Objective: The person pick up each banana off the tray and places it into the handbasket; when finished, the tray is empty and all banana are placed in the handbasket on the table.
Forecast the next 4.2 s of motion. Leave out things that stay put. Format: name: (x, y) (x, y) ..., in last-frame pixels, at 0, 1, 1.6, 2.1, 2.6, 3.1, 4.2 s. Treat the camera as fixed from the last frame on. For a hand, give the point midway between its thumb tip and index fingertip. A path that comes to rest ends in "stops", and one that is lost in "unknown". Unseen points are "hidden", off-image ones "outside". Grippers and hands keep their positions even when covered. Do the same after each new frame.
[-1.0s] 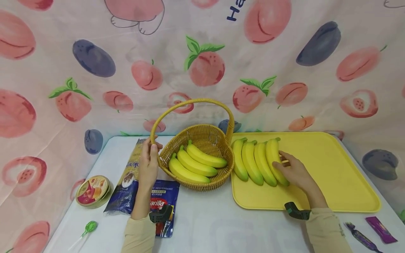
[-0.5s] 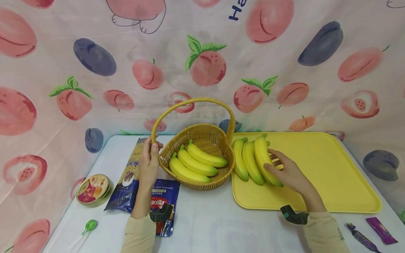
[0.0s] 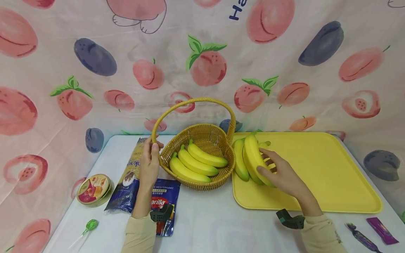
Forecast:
yellow banana: (255, 160) (242, 163) (226, 163) (216, 160) (206, 159) (197, 161) (182, 167)
right hand: (258, 158) (246, 165) (232, 168) (220, 164) (211, 163) (202, 164) (188, 170)

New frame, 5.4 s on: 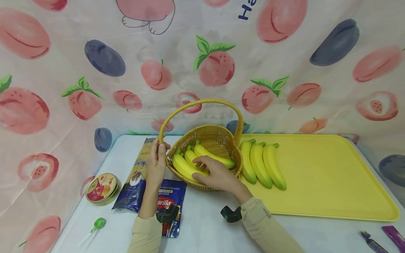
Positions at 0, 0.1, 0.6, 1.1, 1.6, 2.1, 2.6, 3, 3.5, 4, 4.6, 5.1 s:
yellow banana: (272, 167) (272, 167) (272, 167) (272, 167) (272, 167) (272, 167) (272, 167) (272, 169) (271, 169) (271, 166) (267, 162) (258, 164)
right hand: (194, 169) (197, 167) (213, 166) (233, 163) (256, 156) (270, 156) (272, 158) (272, 159) (273, 158) (273, 155) (269, 153) (263, 153)

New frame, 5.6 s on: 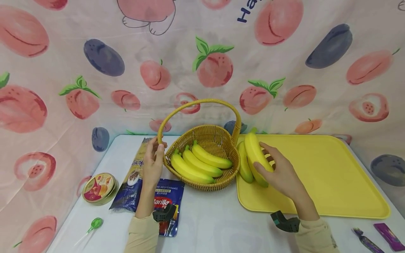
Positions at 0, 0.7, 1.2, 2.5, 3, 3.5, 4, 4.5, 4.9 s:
yellow banana: (256, 155) (250, 157) (237, 159) (212, 160) (202, 155) (198, 156) (193, 158) (194, 159) (199, 162)
right hand: (256, 153) (251, 156) (241, 161) (215, 161) (205, 157) (201, 157) (197, 158) (198, 159) (206, 158)

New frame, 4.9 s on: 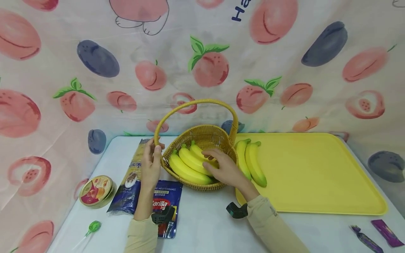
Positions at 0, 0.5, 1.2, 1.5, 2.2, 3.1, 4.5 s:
yellow banana: (254, 164) (254, 164) (254, 164) (254, 164) (252, 166) (251, 164) (239, 164)
right hand: (204, 158) (221, 156) (249, 155) (255, 155) stops

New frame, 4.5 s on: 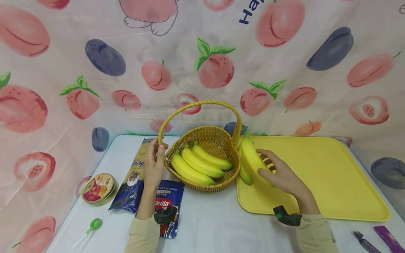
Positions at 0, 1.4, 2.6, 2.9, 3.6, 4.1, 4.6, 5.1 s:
yellow banana: (252, 159) (242, 155) (214, 150) (210, 149) (204, 154) stops
right hand: (256, 160) (247, 158) (220, 151) (216, 150) (210, 153) stops

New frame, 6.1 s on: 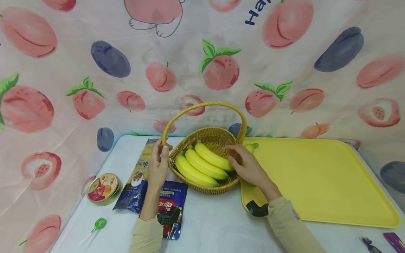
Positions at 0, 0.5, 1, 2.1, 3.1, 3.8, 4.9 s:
yellow banana: (249, 149) (249, 149) (249, 149) (249, 165) (255, 162) (257, 166) (246, 165)
right hand: (227, 153) (244, 154) (252, 157) (250, 155) (257, 158) (260, 165) (248, 164)

